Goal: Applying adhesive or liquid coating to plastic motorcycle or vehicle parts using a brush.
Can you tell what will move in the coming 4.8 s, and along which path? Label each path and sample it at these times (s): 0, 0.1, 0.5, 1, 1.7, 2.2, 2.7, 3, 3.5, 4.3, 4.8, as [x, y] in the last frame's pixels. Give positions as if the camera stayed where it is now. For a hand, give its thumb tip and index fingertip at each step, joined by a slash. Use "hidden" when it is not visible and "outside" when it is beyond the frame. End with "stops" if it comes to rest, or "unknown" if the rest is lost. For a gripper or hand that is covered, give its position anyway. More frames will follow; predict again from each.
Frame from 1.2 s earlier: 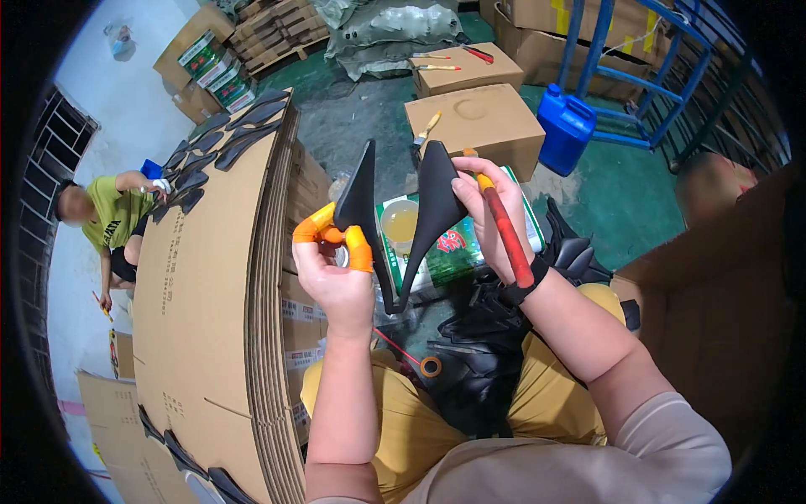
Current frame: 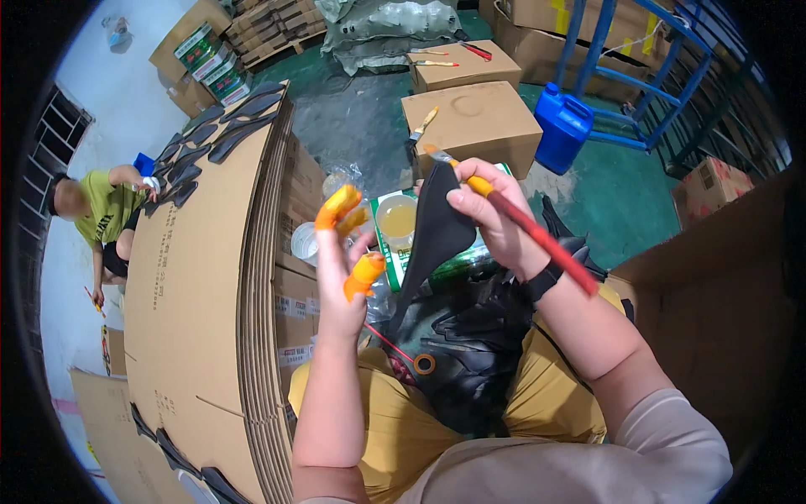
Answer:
red and yellow handled brush: [514, 215] [499, 227] [461, 249] [463, 253] [457, 258] [411, 230] [391, 237] [498, 137] [425, 165] [403, 176] [404, 167]
black tapered plastic parts: [436, 231] [426, 236] [412, 233] [413, 236] [403, 240] [376, 225] [349, 240] [346, 229] [346, 232] [340, 221] [331, 209]
left hand: [384, 251]/[346, 198] [413, 254]/[371, 196] [426, 244]/[412, 215] [426, 246]/[409, 221] [414, 254]/[404, 233] [373, 247]/[367, 214] [342, 242]/[336, 217] [337, 232]/[328, 209] [340, 238]/[335, 219] [336, 222]/[328, 205] [328, 212]/[320, 196]
right hand: [450, 196]/[451, 186] [437, 213]/[438, 199] [423, 222]/[438, 209] [425, 226]/[444, 221] [414, 232]/[426, 214] [391, 229]/[399, 218] [381, 215]/[391, 207] [471, 129]/[445, 156] [403, 196]/[406, 197] [391, 195]/[401, 196] [391, 190]/[397, 185]

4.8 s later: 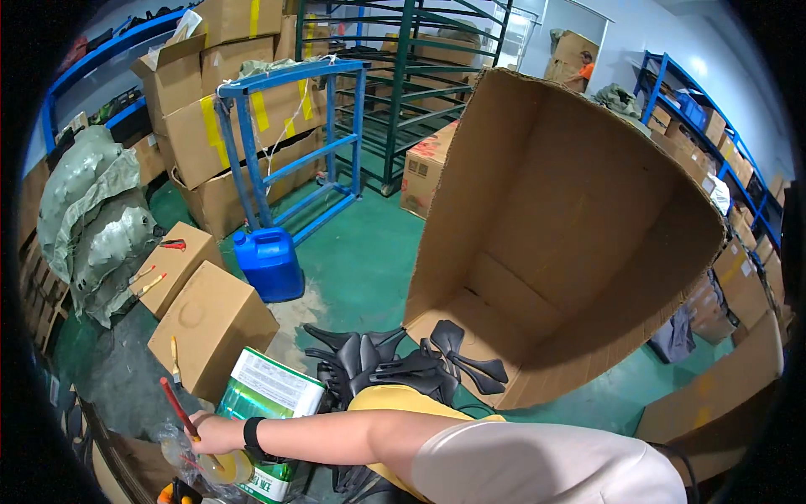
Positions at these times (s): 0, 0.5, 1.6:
red and yellow handled brush: [188, 423] [197, 396] [185, 395]
right hand: [197, 449]/[197, 440] [189, 434]/[199, 432] [166, 419]/[178, 427]

